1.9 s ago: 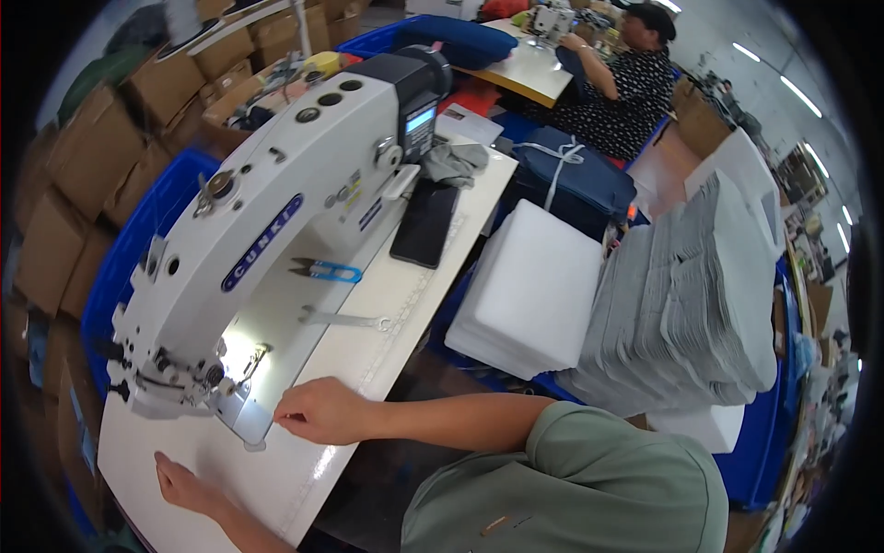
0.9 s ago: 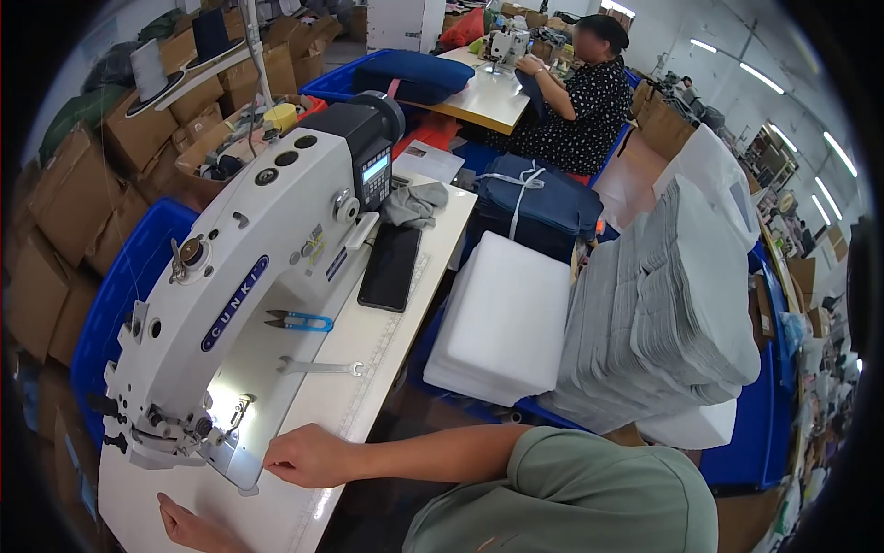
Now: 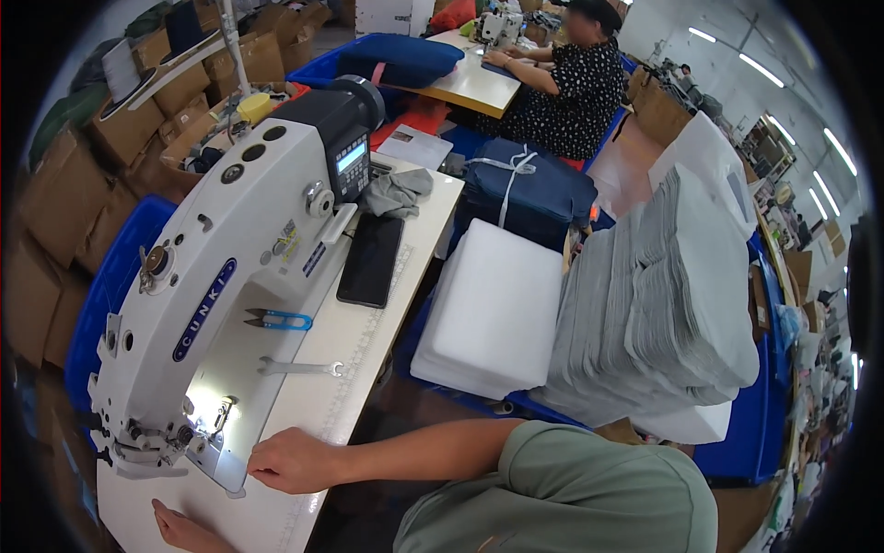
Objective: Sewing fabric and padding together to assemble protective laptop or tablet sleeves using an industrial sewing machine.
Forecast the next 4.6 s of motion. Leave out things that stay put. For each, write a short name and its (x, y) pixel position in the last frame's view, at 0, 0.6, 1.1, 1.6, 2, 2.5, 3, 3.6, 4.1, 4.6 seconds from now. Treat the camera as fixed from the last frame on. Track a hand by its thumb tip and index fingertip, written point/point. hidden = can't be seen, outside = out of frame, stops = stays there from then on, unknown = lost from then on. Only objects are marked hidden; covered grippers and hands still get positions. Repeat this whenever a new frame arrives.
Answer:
navy blue fabric panel: hidden hidden hidden hidden outside outside outside hidden outside (207, 548)
left hand: (152, 499)/(175, 514) (156, 494)/(181, 512) (158, 482)/(180, 500) (154, 512)/(173, 523) unknown
right hand: (261, 474)/(271, 474) (258, 476)/(262, 476) (260, 466)/(267, 466) (270, 453)/(267, 451) (267, 477)/(269, 472) (270, 456)/(270, 454) (275, 454)/(273, 453) (274, 449)/(272, 449) (269, 455)/(268, 454) (269, 465)/(269, 462)

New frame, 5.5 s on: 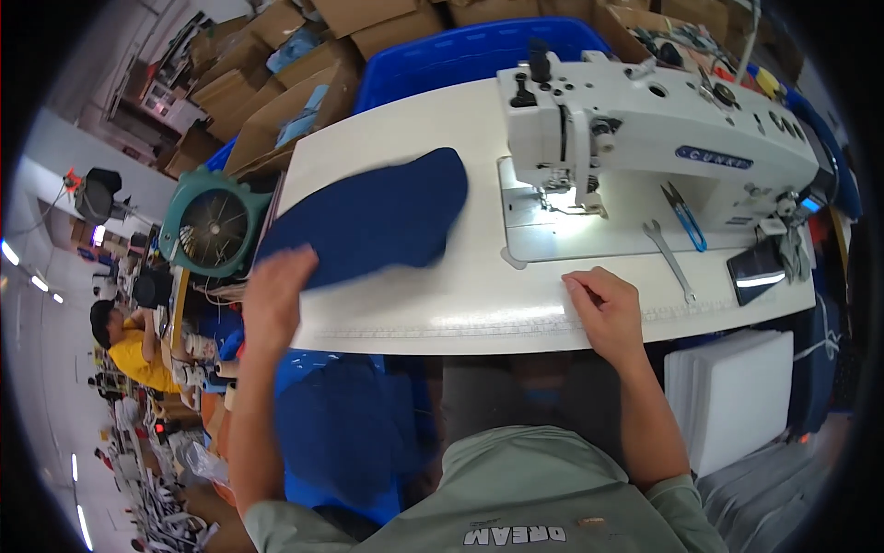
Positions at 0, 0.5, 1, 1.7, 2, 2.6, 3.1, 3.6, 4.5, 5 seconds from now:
navy blue fabric panel: (370, 221) (391, 240) (452, 249) (467, 244) (464, 252) (436, 264) (436, 264) (436, 264) (547, 257) (553, 263)
gray padded lining panel: hidden hidden hidden hidden hidden hidden (535, 420) (426, 292) (443, 296) (455, 291)
left hand: (288, 285)/(307, 256) (377, 305)/(389, 282) (449, 337)/(454, 287) (460, 333)/(469, 290) (456, 338)/(468, 306) (637, 470)/(708, 409) (527, 333)/(545, 307) (326, 239)/(324, 239) (363, 243)/(351, 226) (364, 261)/(359, 262)
right hand: (573, 283)/(572, 280) (566, 284)/(567, 281) (590, 320)/(592, 323) unknown

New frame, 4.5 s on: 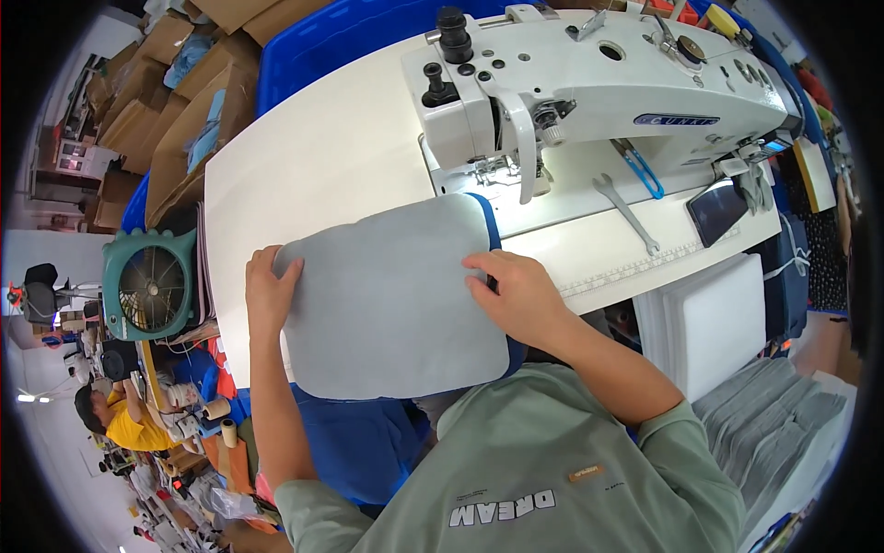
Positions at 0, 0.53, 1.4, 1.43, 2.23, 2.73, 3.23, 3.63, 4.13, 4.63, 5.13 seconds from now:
navy blue fabric panel: (492, 228) (499, 232) (502, 231) (502, 231) (317, 267) (318, 267) (317, 269) (312, 267) (306, 264) hidden hidden
gray padded lining panel: (394, 301) (404, 296) (413, 292) (411, 290) (434, 296) (434, 295) (436, 296) (428, 293) (431, 291) (411, 277) (411, 280)
left hand: (298, 261)/(280, 246) (304, 281)/(300, 281) (391, 238)/(388, 215) (403, 235)/(404, 212) (452, 223)/(464, 212) (457, 222)/(467, 210) (465, 218)/(468, 207) (473, 207)/(452, 191) (468, 187)/(450, 187) (468, 168)/(453, 156) (451, 171)/(439, 153)
right hand: (475, 280)/(470, 266) (491, 283)/(482, 262) (500, 281)/(494, 262) (498, 281)/(492, 262) (497, 282)/(489, 253) (499, 281)/(491, 245) (499, 279)/(495, 242) (493, 278)/(499, 245) (485, 255)/(495, 228) (480, 231)/(490, 205) (479, 231)/(488, 203)

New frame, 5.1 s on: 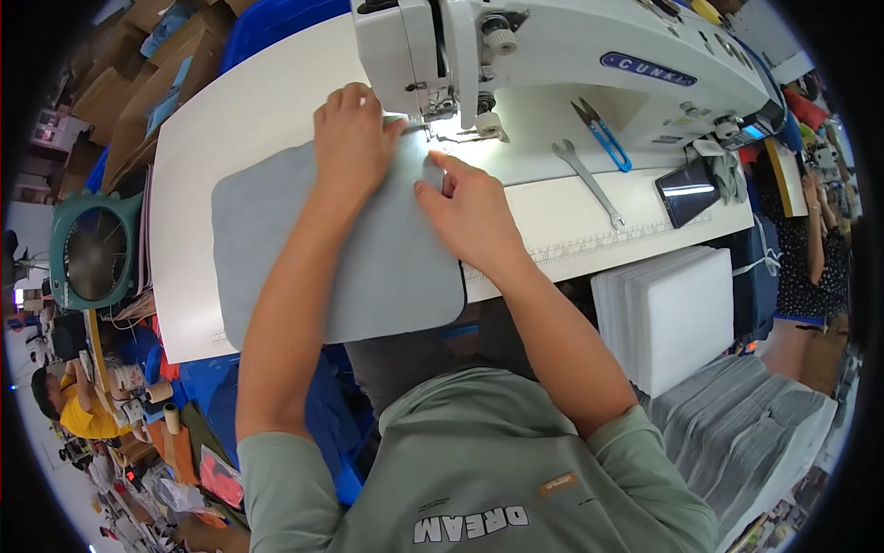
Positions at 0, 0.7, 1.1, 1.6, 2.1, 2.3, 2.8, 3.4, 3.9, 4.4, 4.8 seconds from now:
gray padded lining panel: (345, 242) (346, 241) (348, 238) (342, 241) (335, 243) (335, 235) (322, 191) (316, 168) (306, 141) (305, 131) (302, 133)
left hand: (399, 129)/(388, 111) (420, 318)/(439, 300) (424, 320)/(444, 299) (422, 320)/(440, 295) (438, 230)/(439, 201) (441, 232)/(448, 201) (440, 194)/(443, 167) (404, 211)/(431, 189) (381, 195)/(419, 173) (373, 186)/(420, 165) (383, 182)/(420, 154)
right hand: (422, 188)/(436, 163) (448, 316)/(450, 333) (450, 316)/(448, 336) (465, 314)/(466, 300) (462, 314)/(461, 307) (460, 314)/(464, 306) (453, 258)/(456, 254) (443, 209)/(446, 206) (450, 186)/(443, 174) (453, 180)/(455, 179) (455, 179)/(456, 178)

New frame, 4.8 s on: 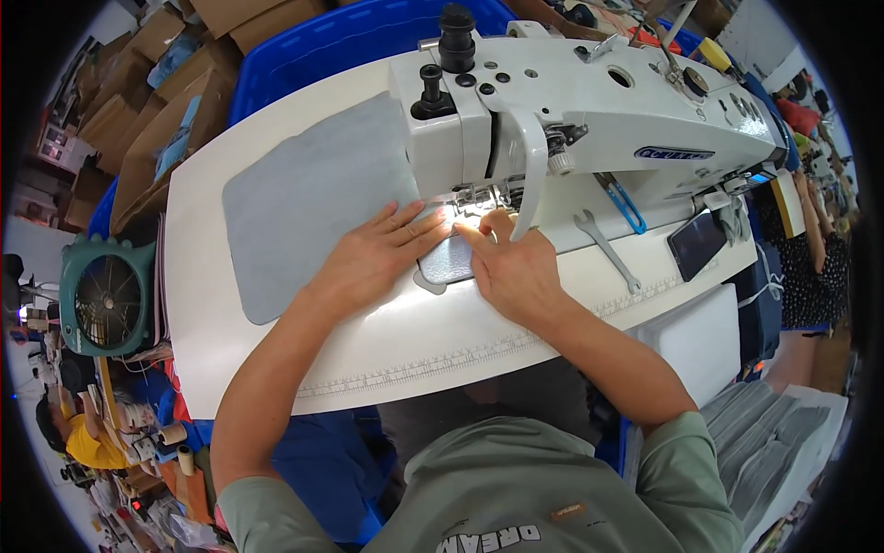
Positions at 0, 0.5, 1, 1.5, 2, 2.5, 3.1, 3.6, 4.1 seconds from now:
gray padded lining panel: (327, 203) (331, 239) (331, 277) (359, 316) (381, 334) (404, 336) (409, 348) stops
left hand: (410, 255)/(446, 227) (418, 259)/(449, 225) (442, 255)/(449, 218) (389, 257)/(399, 239) (445, 275)/(451, 258) (398, 319)/(412, 291) (482, 474)/(494, 468) (470, 439)/(492, 437) (463, 433)/(492, 440)
right hand: (481, 253)/(482, 252) (481, 249)/(462, 225) (480, 307)/(480, 304) (451, 389)/(437, 398) (472, 397)/(475, 419) (507, 391)/(495, 390) (510, 411)/(505, 396) (501, 415)/(497, 409) (498, 415)/(503, 415)

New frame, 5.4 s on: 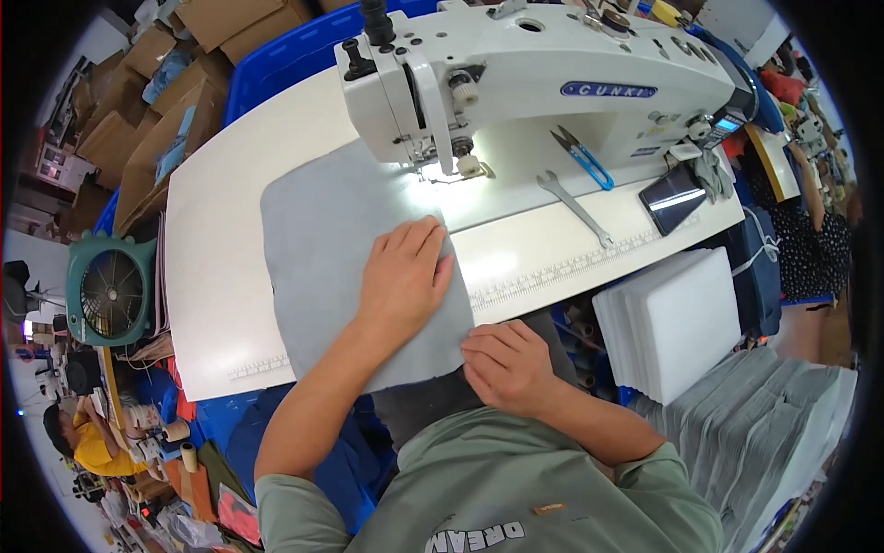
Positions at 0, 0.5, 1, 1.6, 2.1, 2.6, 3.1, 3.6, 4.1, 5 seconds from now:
gray padded lining panel: (362, 270) (341, 212) (324, 168) (323, 156) (315, 166) (305, 202) (327, 259) (330, 268) (335, 273) (345, 272)
left hand: (443, 261)/(442, 231) (421, 229)/(424, 199) (375, 232)/(413, 209) (375, 232)/(412, 208) (381, 225)/(416, 196) (394, 227)/(416, 193) (424, 218)/(409, 195) (409, 228)/(421, 205) (425, 223)/(424, 197) (420, 235)/(420, 205)
right hand: (470, 363)/(469, 355) (445, 289)/(449, 285) (433, 225)/(442, 226) (433, 215)/(428, 203) (436, 211)/(429, 196) (438, 206)/(433, 194) (462, 282)/(459, 245) (450, 337)/(431, 313) (475, 314)/(454, 300) (495, 315)/(475, 294)

